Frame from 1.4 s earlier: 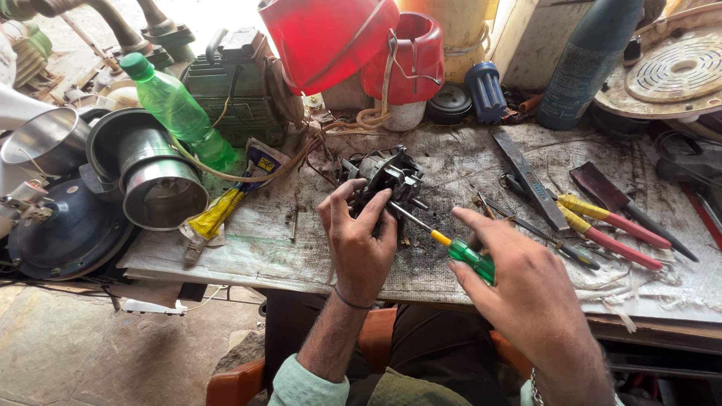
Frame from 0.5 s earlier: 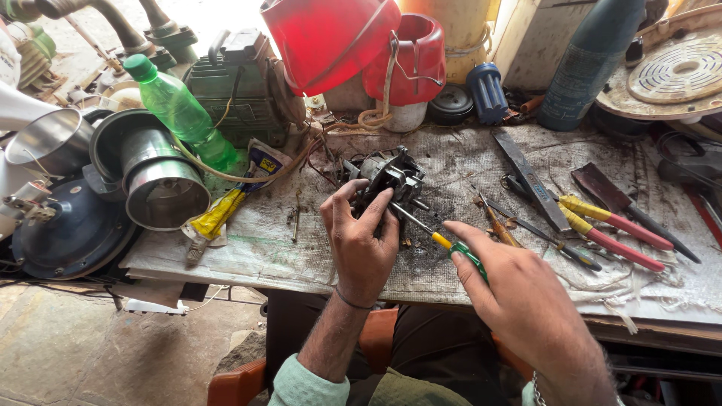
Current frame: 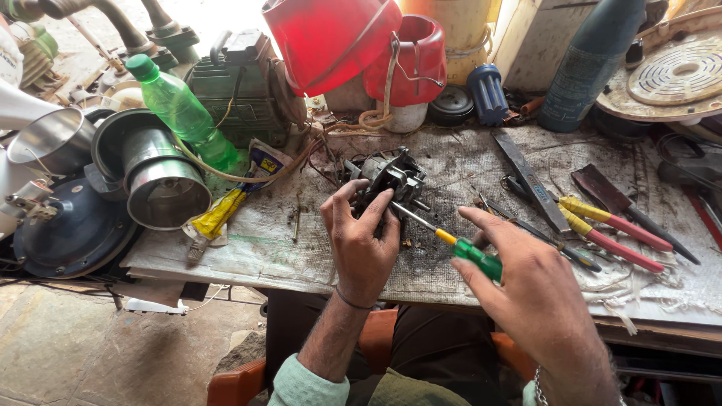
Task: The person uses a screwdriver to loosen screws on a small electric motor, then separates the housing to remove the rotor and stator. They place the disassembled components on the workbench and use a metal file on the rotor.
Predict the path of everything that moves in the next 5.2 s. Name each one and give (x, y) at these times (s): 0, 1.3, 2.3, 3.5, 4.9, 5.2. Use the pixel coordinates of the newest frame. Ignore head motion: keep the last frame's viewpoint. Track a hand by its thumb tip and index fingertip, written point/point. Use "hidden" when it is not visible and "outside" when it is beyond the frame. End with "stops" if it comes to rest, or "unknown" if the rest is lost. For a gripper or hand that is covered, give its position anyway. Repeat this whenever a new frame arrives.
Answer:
green-handled screwdriver with yellow collar: (449, 238) (464, 233) stops
left hand: (389, 211)/(388, 190) (391, 206)/(390, 192) (382, 212)/(392, 192) (380, 210)/(386, 195) (375, 211)/(387, 189) (374, 213)/(391, 191)
right hand: (457, 259)/(463, 206) (476, 259)/(483, 204) (476, 255)/(483, 207) (483, 257)/(486, 205) stops

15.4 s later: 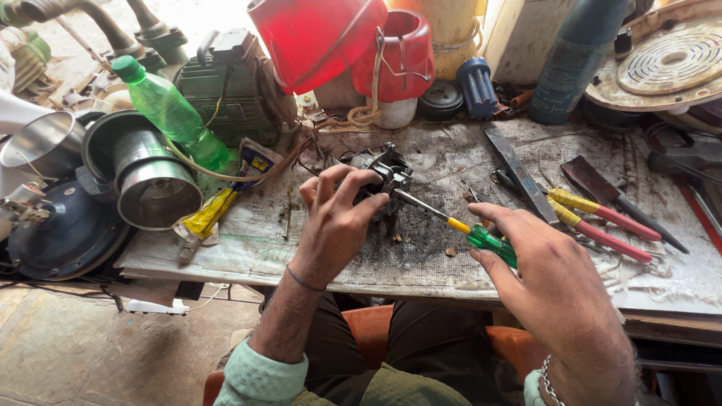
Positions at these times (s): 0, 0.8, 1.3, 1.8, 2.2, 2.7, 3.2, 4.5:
right hand: (473, 253)/(475, 201) (473, 246)/(475, 204) (473, 248)/(475, 205) (473, 248)/(476, 204) (473, 249)/(474, 207) (476, 246)/(478, 204) (475, 247)/(475, 205) (455, 254)/(457, 220)

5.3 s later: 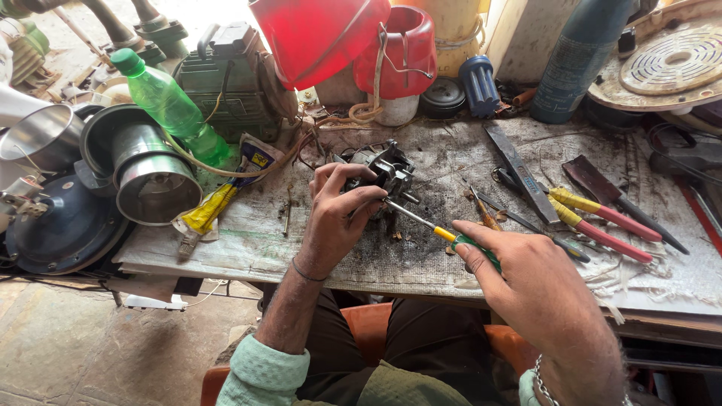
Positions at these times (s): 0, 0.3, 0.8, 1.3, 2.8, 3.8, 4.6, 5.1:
left hand: (381, 208)/(383, 195) (380, 206)/(385, 194) (383, 206)/(384, 193) (382, 206)/(384, 194) (371, 205)/(380, 187) (372, 203)/(380, 191) (369, 202)/(348, 180) (368, 199)/(350, 181)

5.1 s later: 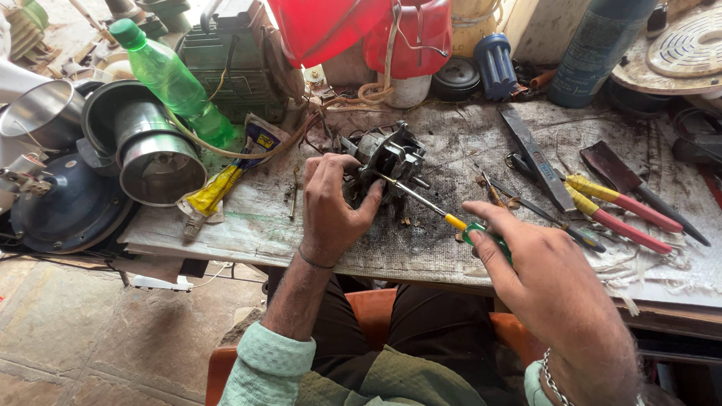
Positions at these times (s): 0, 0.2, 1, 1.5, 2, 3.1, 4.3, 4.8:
left hand: (376, 183)/(357, 165) (378, 186)/(357, 165) (376, 185)/(356, 165) (374, 182)/(355, 154) stops
right hand: (468, 235)/(468, 203) (466, 243)/(471, 192) (467, 241)/(464, 202) (468, 240)/(476, 187) (475, 237)/(473, 203) (475, 236)/(472, 198) (473, 242)/(479, 204) (474, 235)/(474, 199)

